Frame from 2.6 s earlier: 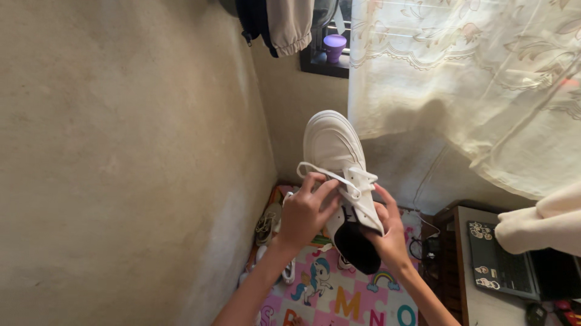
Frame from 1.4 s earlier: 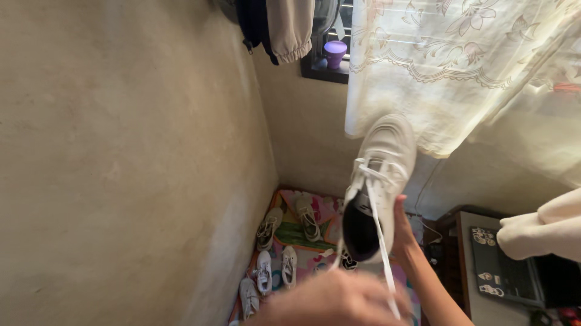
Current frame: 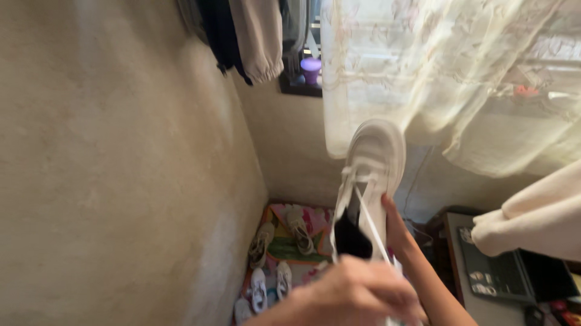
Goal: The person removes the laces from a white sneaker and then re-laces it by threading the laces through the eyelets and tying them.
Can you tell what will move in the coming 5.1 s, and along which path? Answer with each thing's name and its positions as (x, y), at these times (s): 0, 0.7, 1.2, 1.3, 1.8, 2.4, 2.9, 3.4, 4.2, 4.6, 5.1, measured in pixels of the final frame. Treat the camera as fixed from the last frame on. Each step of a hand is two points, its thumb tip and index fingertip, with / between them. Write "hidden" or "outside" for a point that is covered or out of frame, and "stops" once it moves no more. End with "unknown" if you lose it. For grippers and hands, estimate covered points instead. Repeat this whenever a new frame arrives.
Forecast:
white sneaker with black lining: (367, 190) (366, 202) (356, 208) (361, 205) (369, 193) (377, 184) (365, 191) (346, 199) (338, 204) (337, 207) (342, 198)
white shoelace: (368, 213) (363, 189) (343, 185) (348, 188) (348, 181) (360, 179) (324, 193) (318, 203) (317, 240) (316, 242) (324, 183)
left hand: (403, 312)/(410, 316) (351, 190)/(348, 186) (334, 185)/(332, 174) (335, 191)/(337, 181) (355, 204)/(343, 203) (358, 216)/(356, 210) (293, 186)/(312, 167) (327, 187)/(329, 175) (329, 194)/(347, 175) (334, 200)/(347, 181) (329, 204)/(327, 189)
right hand: (385, 191)/(359, 191) (388, 194)/(360, 197) (379, 203)/(352, 204) (385, 201)/(356, 201) (388, 199)/(363, 199) (392, 193)/(366, 193) (387, 184)/(355, 185) (362, 194)/(339, 197) (351, 198)/(332, 200) (350, 200)/(330, 201) (359, 193)/(337, 196)

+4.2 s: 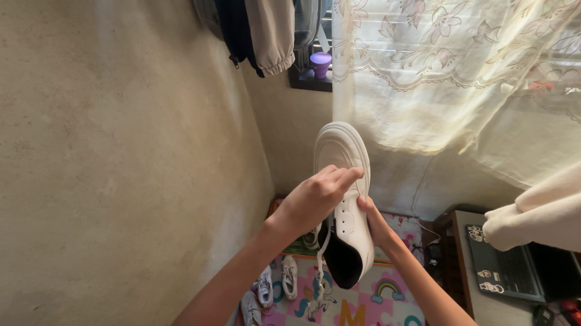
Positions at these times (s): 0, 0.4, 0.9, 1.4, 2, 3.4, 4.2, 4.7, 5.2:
white sneaker with black lining: (347, 203) (346, 205) (351, 197) (349, 198) (409, 167) (370, 170) (368, 190) (360, 199) (356, 204)
white shoelace: (326, 235) (324, 237) (335, 180) (337, 177) (394, 181) (361, 183) (355, 180) (351, 188) (344, 194)
left hand: (340, 191)/(358, 173) (344, 197)/(358, 179) (338, 201)/(337, 186) (347, 196)/(344, 187) (320, 316)/(330, 310) (329, 236)/(331, 233) (358, 219)/(355, 216) (352, 213)/(338, 204) (327, 216)/(337, 203)
right hand: (360, 197)/(341, 199) (359, 199)/(339, 199) (369, 193)/(346, 195) (367, 194)/(347, 197) (434, 162)/(386, 157) (395, 153)/(362, 154) (390, 181)/(359, 181) (386, 188)/(357, 191) (376, 192)/(352, 190)

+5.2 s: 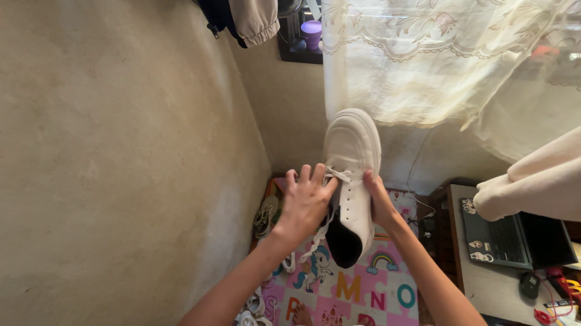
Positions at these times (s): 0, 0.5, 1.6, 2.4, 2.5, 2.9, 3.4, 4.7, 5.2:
white sneaker with black lining: (351, 185) (355, 184) (373, 177) (383, 178) (379, 181) (373, 183) (364, 186) (365, 176) (361, 179)
white shoelace: (338, 176) (339, 183) (343, 172) (339, 180) (341, 187) (342, 191) (357, 186) (351, 187) (347, 184)
left hand: (321, 198)/(331, 185) (336, 186)/(337, 179) (298, 191)/(296, 188) (261, 206)/(262, 204) (272, 195)/(275, 188) (326, 227)/(329, 231) (347, 186)/(342, 183) (349, 187)/(339, 176) (333, 190)/(333, 182)
right hand: (371, 172)/(347, 171) (379, 170)/(348, 174) (409, 161)/(368, 156) (424, 160)/(378, 151) (423, 160)/(375, 154) (413, 162)/(365, 164) (401, 166)/(357, 167) (397, 163)/(354, 163) (390, 164)/(350, 162)

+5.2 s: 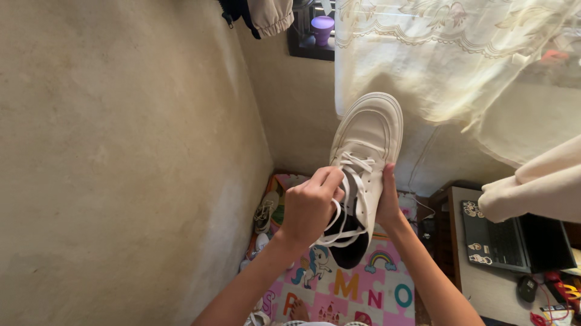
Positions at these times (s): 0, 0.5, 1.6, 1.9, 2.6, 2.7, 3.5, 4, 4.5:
white sneaker with black lining: (363, 177) (362, 176) (369, 167) (367, 166) (389, 165) (387, 167) (371, 180) (312, 262) (353, 196)
white shoelace: (350, 181) (351, 176) (345, 185) (345, 183) (367, 189) (367, 185) (372, 207) (309, 238) (334, 184)
left hand: (337, 187)/(337, 179) (334, 191)/(340, 170) (304, 224)/(298, 219) (328, 196)/(319, 190) (344, 206)/(323, 206) (358, 193)/(336, 191) outside (319, 185)/(323, 198) (294, 150)/(293, 159)
right hand: (393, 163)/(353, 160) (389, 163)/(352, 160) (399, 154)/(362, 146) (398, 152)/(361, 150) (424, 154)/(382, 146) (422, 156)/(380, 148) (409, 146)/(371, 147) (329, 215)/(298, 232) (385, 166)/(343, 171)

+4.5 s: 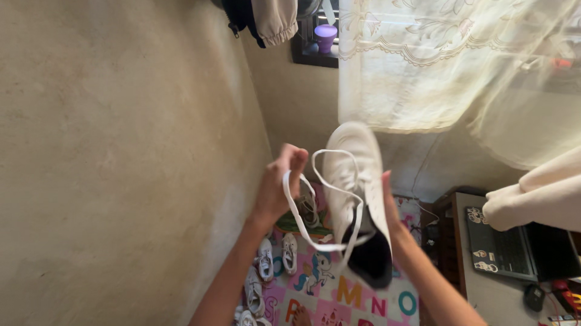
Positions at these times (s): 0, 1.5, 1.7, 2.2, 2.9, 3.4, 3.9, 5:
white sneaker with black lining: (357, 201) (358, 193) (357, 192) (357, 189) (348, 198) (343, 197) (339, 196) (346, 192)
white shoelace: (338, 188) (361, 182) (352, 175) (355, 183) (340, 202) (337, 211) (335, 200) (342, 199)
left hand: (299, 155)/(298, 165) (360, 186)/(353, 177) (349, 173)/(345, 167) (353, 180)/(354, 175) (326, 199)/(333, 191) (324, 201)/(328, 197) (338, 193)/(339, 187) (337, 195)/(345, 179)
right hand: (389, 171)/(346, 176) (381, 166)/(350, 178) (380, 166)/(349, 172) (382, 163)/(351, 173) (367, 177)/(345, 179) (358, 177)/(341, 175) (359, 177)/(337, 176) (369, 175)/(343, 174)

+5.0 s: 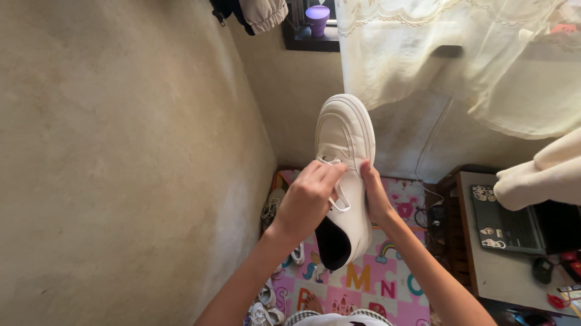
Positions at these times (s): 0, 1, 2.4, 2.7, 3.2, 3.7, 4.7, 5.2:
white sneaker with black lining: (346, 179) (345, 184) (389, 158) (441, 143) (398, 160) (398, 165) (382, 175) (383, 174)
white shoelace: (340, 188) (334, 177) (363, 158) (377, 181) (380, 155) (389, 175) (373, 176) (373, 175)
left hand: (334, 185)/(342, 167) (336, 186)/(327, 175) (310, 230)/(305, 233) (232, 257)/(231, 253) (313, 194)/(309, 179) (357, 256)/(359, 247) (358, 173)/(353, 167) (356, 185)/(358, 174)
right hand: (369, 161)/(341, 161) (374, 159)/(338, 167) (427, 139)/(383, 132) (477, 136)/(428, 121) (441, 143)/(391, 139) (437, 149)/(395, 144) (418, 157)/(379, 157) (420, 155)/(380, 156)

